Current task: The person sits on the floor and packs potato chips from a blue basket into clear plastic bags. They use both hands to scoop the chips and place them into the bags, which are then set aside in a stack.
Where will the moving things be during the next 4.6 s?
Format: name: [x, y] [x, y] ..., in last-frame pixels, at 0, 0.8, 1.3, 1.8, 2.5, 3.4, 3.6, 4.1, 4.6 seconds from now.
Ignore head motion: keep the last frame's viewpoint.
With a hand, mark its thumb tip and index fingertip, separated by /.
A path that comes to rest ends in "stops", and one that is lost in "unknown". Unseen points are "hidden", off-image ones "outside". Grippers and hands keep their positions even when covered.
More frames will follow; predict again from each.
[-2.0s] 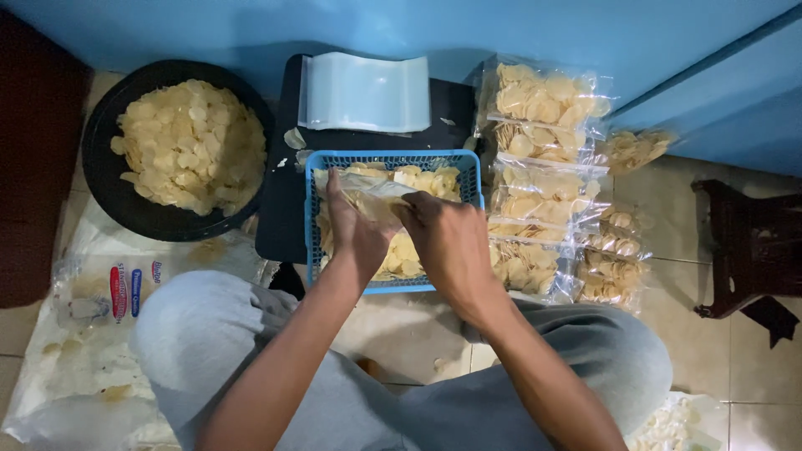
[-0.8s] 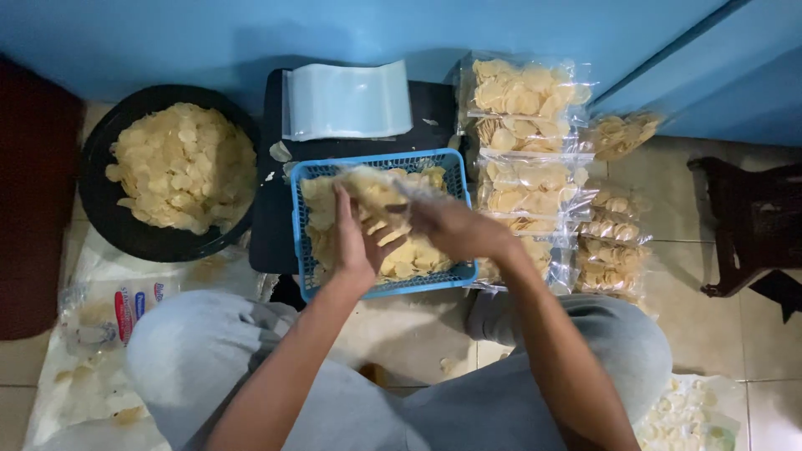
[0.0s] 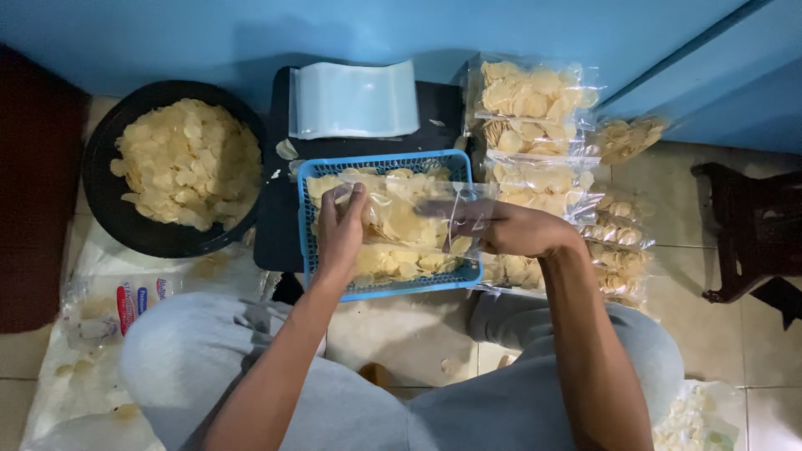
clear plastic zip bag: [407, 215] [402, 205] [407, 192] [408, 194] [342, 163] [387, 189] [393, 194] [409, 205] [409, 201]
left hand: [361, 180]/[348, 183] [357, 188]/[366, 201] [386, 178]/[340, 160] [395, 227]/[375, 122] [359, 203]/[318, 100] [409, 230]/[363, 134] [411, 236]/[370, 145] [416, 247]/[385, 160] [416, 243]/[388, 158]
right hand: [452, 228]/[432, 238] [466, 213]/[432, 190] [447, 204]/[429, 196] [451, 169]/[432, 162] [361, 251]/[362, 202] [422, 244]/[429, 221] [426, 232]/[422, 223] [455, 177]/[456, 152] [461, 158]/[468, 154]

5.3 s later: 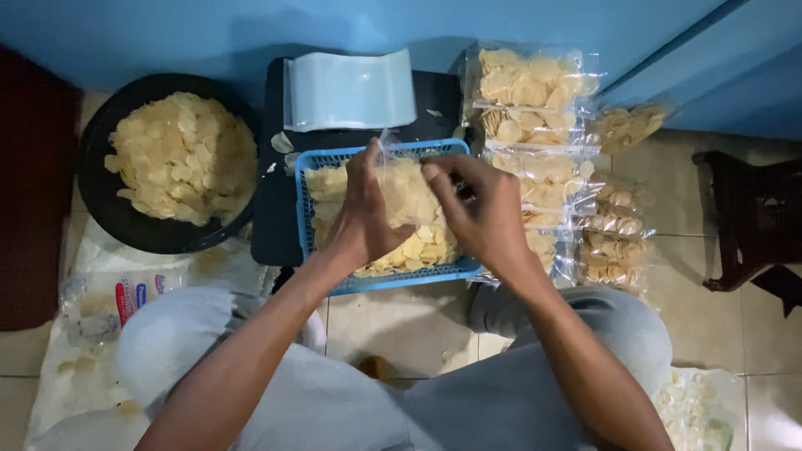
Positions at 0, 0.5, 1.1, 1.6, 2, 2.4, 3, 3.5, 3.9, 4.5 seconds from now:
clear plastic zip bag: [403, 188] [403, 184] [404, 188] [403, 187] [407, 189] [405, 188] [407, 188] [384, 176] stops
handful of potato chips: hidden hidden hidden [463, 166] [427, 157] [426, 162] hidden hidden hidden hidden
left hand: [413, 226]/[377, 143] [411, 222]/[371, 137] [409, 227]/[374, 145] [408, 224]/[371, 140] [411, 225]/[380, 144] [409, 227]/[379, 142] [410, 223]/[380, 141] [409, 209]/[356, 122] [401, 205]/[345, 120] [404, 210]/[349, 123]
right hand: [421, 169]/[418, 169] [452, 225]/[446, 217] [439, 232]/[445, 205] [459, 176]/[464, 160] [419, 164]/[443, 161] [426, 168]/[444, 171] [431, 171]/[429, 169] [454, 215]/[463, 219] [423, 215]/[420, 206] [456, 185]/[459, 184]

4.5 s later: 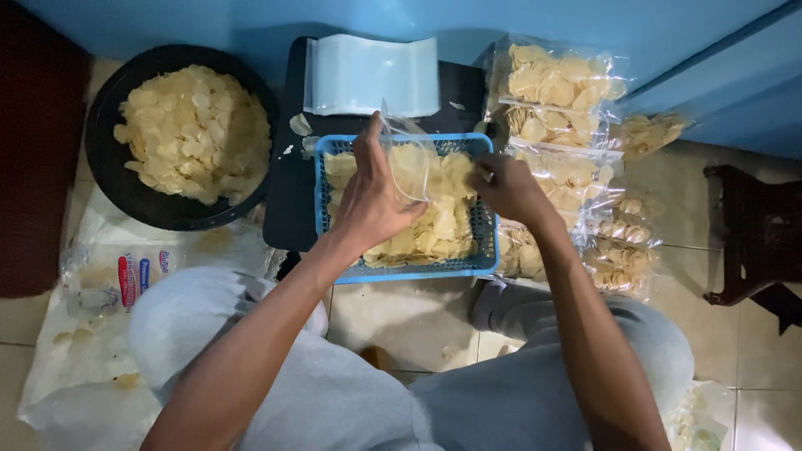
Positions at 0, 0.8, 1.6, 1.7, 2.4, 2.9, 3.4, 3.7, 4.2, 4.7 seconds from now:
clear plastic zip bag: [407, 163] [422, 174] [422, 174] [421, 175] [423, 172] [427, 178] [422, 185] [423, 182] [414, 181] [396, 163]
handful of potato chips: [480, 175] [448, 162] [431, 151] [424, 157] [430, 158] hidden hidden hidden hidden hidden
left hand: [426, 201]/[379, 108] [431, 216]/[406, 122] [433, 213]/[407, 120] [432, 214]/[406, 120] [417, 216]/[397, 128] [419, 222]/[396, 133] [427, 222]/[403, 147] [427, 223]/[406, 144] [448, 227]/[411, 141] [419, 207]/[365, 116]
right hand: [476, 180]/[479, 179] [442, 166]/[452, 158] [439, 157]/[450, 148] [434, 161]/[438, 158] [456, 160]/[456, 166] [465, 193]/[443, 181] [431, 202]/[415, 180] [421, 190]/[405, 188] [420, 190]/[400, 179] [473, 196]/[470, 193]

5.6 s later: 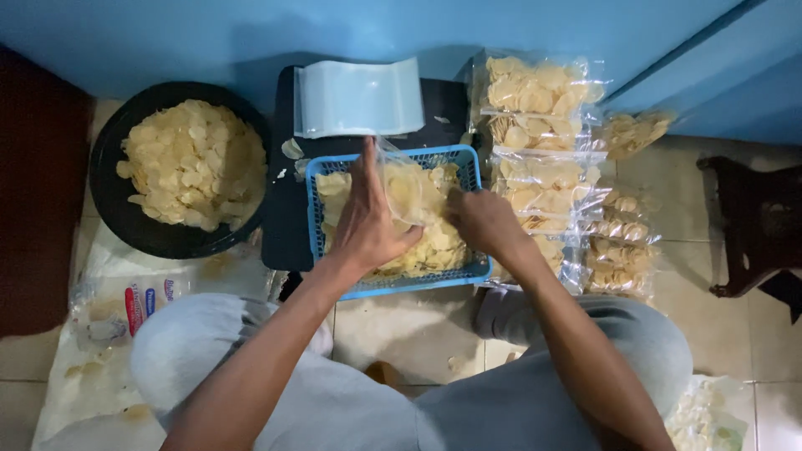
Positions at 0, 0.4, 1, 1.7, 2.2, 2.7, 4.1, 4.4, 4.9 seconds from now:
clear plastic zip bag: [403, 185] [421, 197] [420, 195] [417, 192] stops
handful of potato chips: hidden [483, 155] [453, 180] [449, 197] [448, 192] [444, 193] hidden hidden hidden
left hand: [422, 226]/[369, 133] [421, 238]/[384, 149] [422, 233]/[388, 146] [424, 234]/[391, 148] [426, 232]/[391, 144] [426, 233]/[392, 146] stops
right hand: [452, 221]/[453, 212] [484, 162]/[493, 162] [454, 186]/[462, 186] [442, 210]/[450, 205] [445, 207]/[448, 187] [449, 213]/[443, 189] [456, 177]/[455, 166] [450, 181]/[448, 172] [443, 170]/[432, 165]

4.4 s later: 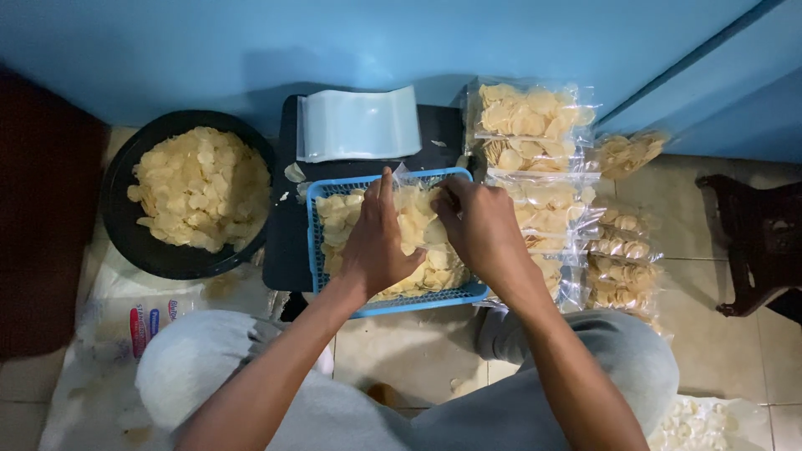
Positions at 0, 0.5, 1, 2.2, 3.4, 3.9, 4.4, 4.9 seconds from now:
clear plastic zip bag: [416, 210] [413, 210] [415, 210] [415, 211] [405, 208] [406, 211] [398, 206] [393, 206]
left hand: [421, 253]/[390, 172] [421, 252]/[390, 173] [422, 252]/[390, 176] [422, 254]/[387, 172] [418, 260]/[380, 184] [415, 257]/[379, 186] [357, 169]/[361, 193] [348, 168]/[353, 196]
right hand: [442, 203]/[440, 194] [434, 193]/[423, 188] [436, 196]/[438, 191] [441, 222]/[436, 225] [411, 191]/[415, 203] [413, 224]/[405, 218] [444, 202]/[420, 198] [430, 225]/[424, 207]

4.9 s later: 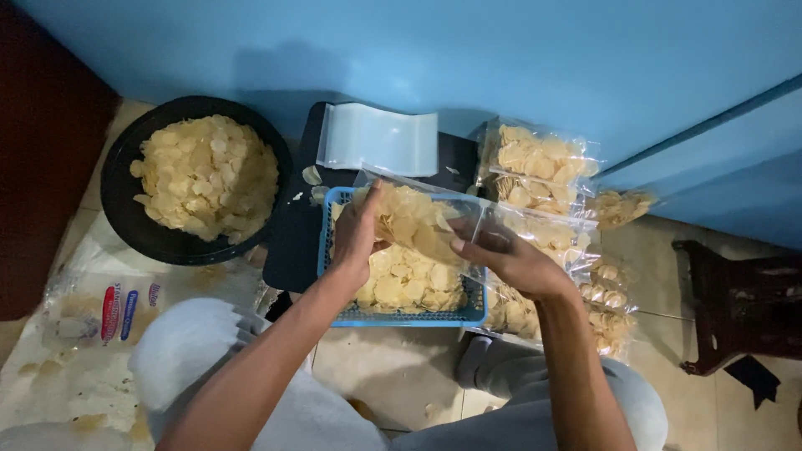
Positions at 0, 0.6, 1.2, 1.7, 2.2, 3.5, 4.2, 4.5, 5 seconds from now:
clear plastic zip bag: [420, 222] [422, 220] [427, 221] [429, 222] [433, 219] [378, 166] [367, 163] [399, 182] [422, 223]
left hand: [384, 179]/[378, 206] [383, 181]/[379, 194] [390, 179]/[380, 200] [395, 183]/[385, 196] [397, 187]/[395, 199] [410, 195]/[350, 130] [408, 191]/[339, 126] [437, 224]/[376, 140] [434, 265]/[404, 168]
right hand: [457, 245]/[450, 227] [499, 263]/[446, 204] [455, 246]/[431, 223] [493, 260]/[451, 205] [494, 232]/[455, 201] [340, 302]/[352, 242] [428, 256]/[404, 222] [443, 268]/[438, 229] [437, 254]/[444, 232]

